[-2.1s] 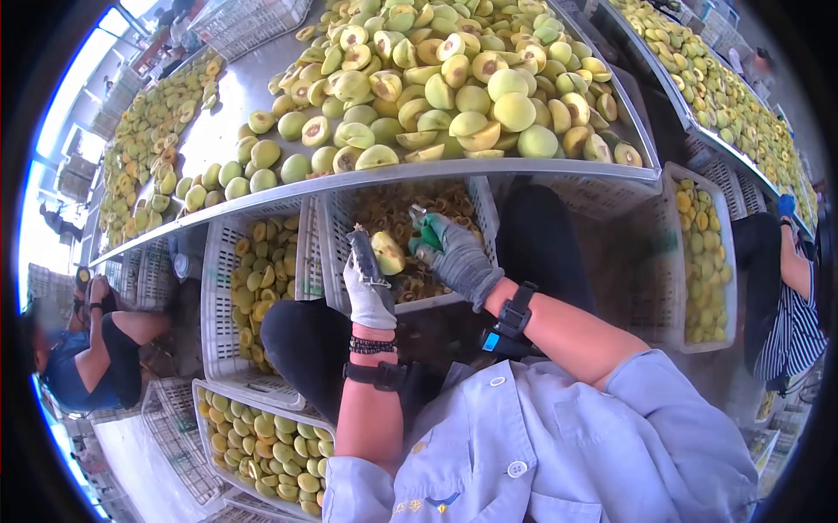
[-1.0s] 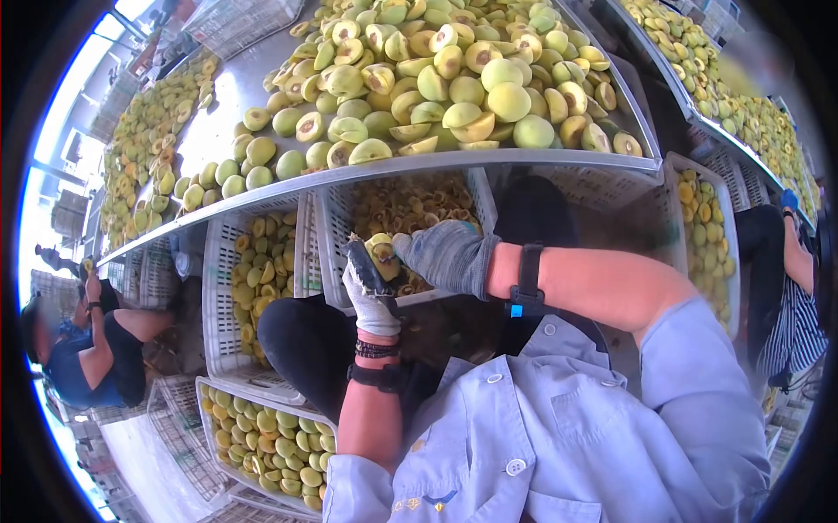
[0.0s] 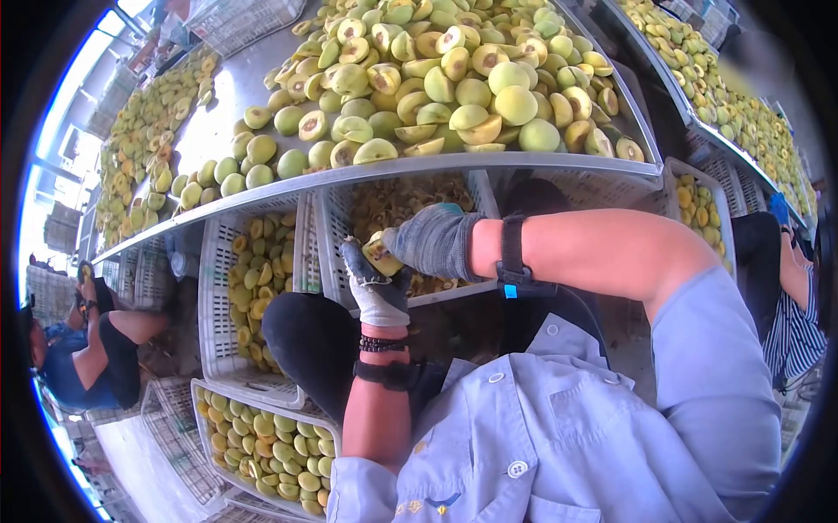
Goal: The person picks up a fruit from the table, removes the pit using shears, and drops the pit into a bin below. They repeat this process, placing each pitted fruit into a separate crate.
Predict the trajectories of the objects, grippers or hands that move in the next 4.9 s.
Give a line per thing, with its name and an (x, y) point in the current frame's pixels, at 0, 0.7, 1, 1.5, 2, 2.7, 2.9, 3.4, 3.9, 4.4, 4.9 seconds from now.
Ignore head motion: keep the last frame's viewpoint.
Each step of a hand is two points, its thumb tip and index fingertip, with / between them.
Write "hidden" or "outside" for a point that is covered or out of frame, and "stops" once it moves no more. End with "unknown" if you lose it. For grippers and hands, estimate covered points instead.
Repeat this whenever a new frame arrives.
green-handled pitting shears: (389, 242) (402, 252) (399, 251) (405, 252) (413, 253) (421, 261) (419, 257) (423, 253) (418, 259) (417, 221) (390, 222)
yellow-green peach half: (382, 254) (389, 249) (385, 249) (385, 249) (395, 248) (401, 247) (398, 239) (315, 252) hidden hidden hidden
yellow-green peach half: (352, 129) (352, 129) (352, 129) (352, 129) (352, 129) (352, 129) (352, 129) (352, 129) (352, 129) (320, 140) (366, 225)
left hand: (343, 244)/(374, 231) (371, 241)/(370, 231) (366, 245)/(363, 233) (377, 242)/(374, 232) (382, 236)/(387, 231) (400, 240)/(393, 230) (389, 233)/(389, 226) (286, 237)/(304, 242) (319, 128)/(308, 111) (281, 122)/(315, 124) (335, 218)/(349, 203)
right hand: (404, 249)/(403, 240) (418, 274)/(414, 261) (409, 275)/(409, 261) (415, 282)/(416, 274) (424, 277)/(427, 264) (419, 280)/(427, 277) (415, 282)/(430, 290) (419, 268)/(418, 258) (423, 267)/(422, 256) (417, 241)/(417, 226) (409, 239)/(402, 220)

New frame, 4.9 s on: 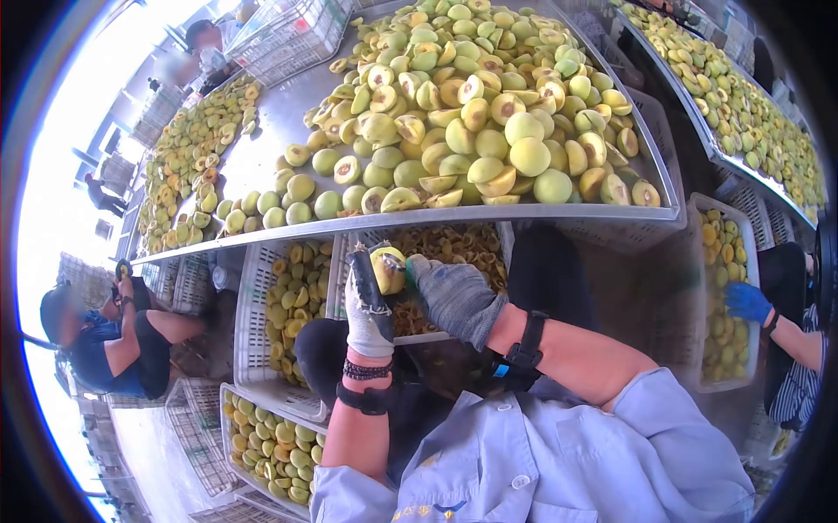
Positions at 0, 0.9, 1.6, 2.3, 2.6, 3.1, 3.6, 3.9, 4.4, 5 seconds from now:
green-handled pitting shears: (407, 269) (390, 296) (389, 296) (400, 294) (394, 282) (405, 290) (406, 287) (399, 287) (399, 296) (435, 282)
yellow-green peach half: (388, 269) (376, 294) (376, 292) (385, 289) (383, 281) (380, 288) (389, 292) (383, 290) (383, 290) (417, 289)
left hand: (360, 263)/(374, 249) (347, 290)/(364, 281) (342, 295)/(362, 281) (352, 286)/(370, 276) (366, 283)/(377, 268) (394, 296)/(368, 275) (391, 290)/(377, 272) (370, 288)/(369, 271) (367, 290)/(368, 276) (409, 281)/(412, 276)
right hand: (423, 285)/(418, 268) (406, 308)/(403, 298) (402, 307)/(401, 297) (410, 309)/(409, 293) (399, 296)/(398, 277) (417, 302)/(418, 289) (423, 301)/(419, 287) (417, 300)/(413, 288) (413, 323)/(411, 304) (425, 298)/(423, 287)

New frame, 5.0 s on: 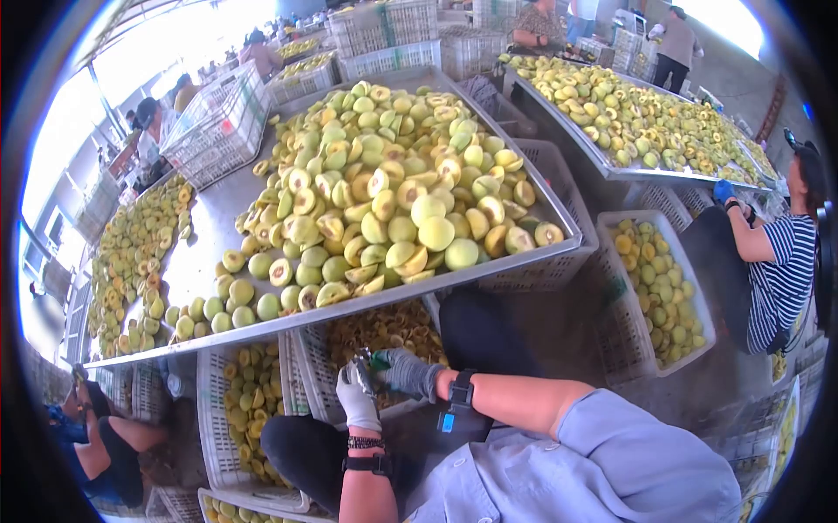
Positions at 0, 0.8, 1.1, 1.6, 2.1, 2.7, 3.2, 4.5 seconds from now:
right hand: (371, 377)/(367, 368) (384, 369)/(380, 358) (384, 368)/(380, 357) (386, 372)/(380, 362) (380, 363)/(379, 349) (381, 379)/(377, 364) (385, 380)/(379, 366) (388, 369)/(386, 366)

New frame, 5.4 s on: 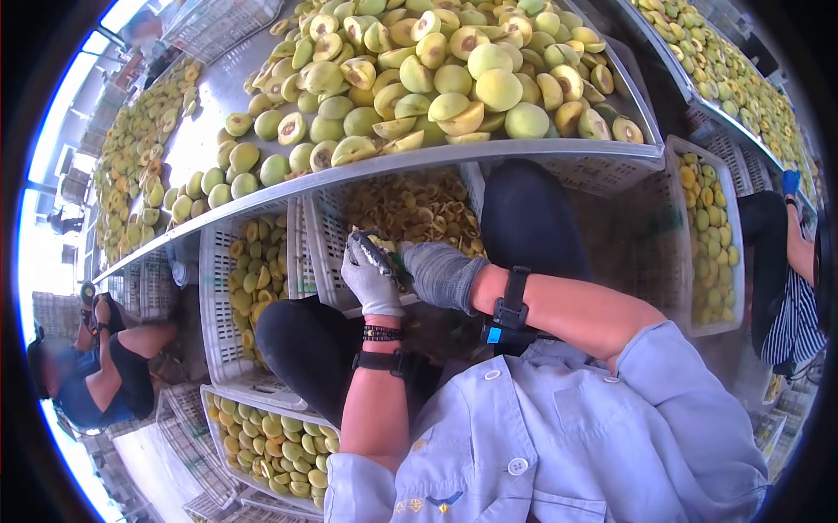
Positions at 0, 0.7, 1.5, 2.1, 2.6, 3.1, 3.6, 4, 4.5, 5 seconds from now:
green-handled pitting shears: (397, 256) (398, 262) (400, 255) (398, 248) (401, 237) (401, 242) (403, 216) (406, 223) (385, 250) (383, 259)
yellow-green peach half: (380, 250) (383, 251) (382, 253) (381, 250) (375, 247) (378, 248) (383, 234) (381, 242) (357, 244) (362, 251)
left hand: (356, 237)/(371, 232) (357, 237)/(376, 239) (358, 237)/(375, 235) (359, 234)/(372, 234) (375, 246)/(368, 237) (374, 246)/(362, 233) (394, 246)/(376, 220) (383, 252)/(376, 223) (352, 246)/(348, 229) (345, 255)/(345, 240)
right hand: (415, 272)/(410, 264) (418, 279)/(411, 269) (412, 275)/(405, 266) (418, 262)/(414, 251) (408, 253)/(410, 241) (417, 252)/(414, 241) (398, 236)/(399, 219) (401, 247)/(399, 226) (396, 261)/(395, 242) (396, 270)/(394, 259)

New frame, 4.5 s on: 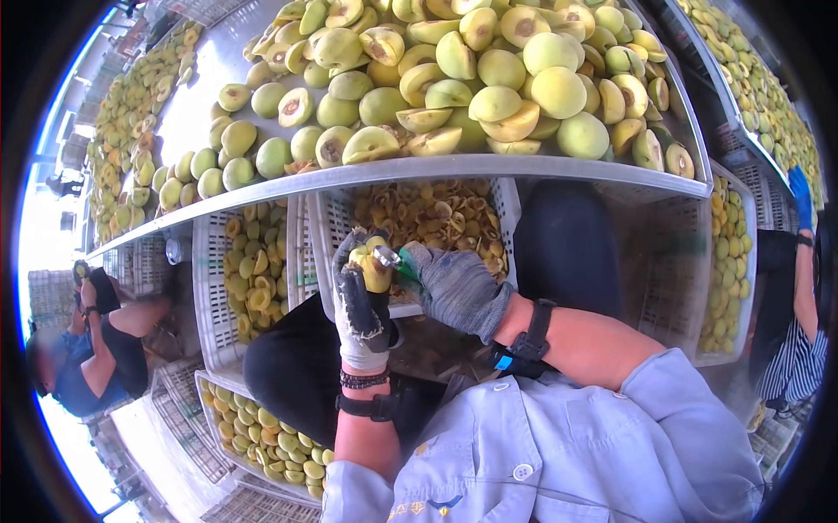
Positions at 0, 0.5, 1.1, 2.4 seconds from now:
green-handled pitting shears: (402, 267) (398, 274) (406, 283) (411, 270)
yellow-green peach half: (372, 264) (375, 264) (392, 269) (391, 260)
left hand: (366, 270)/(360, 242) (355, 270)/(356, 249) (369, 256)/(383, 253) (370, 250)/(373, 240)
right hand: (414, 281)/(414, 259) (412, 288)/(411, 275) (424, 292)/(420, 284) (417, 301)/(418, 295)

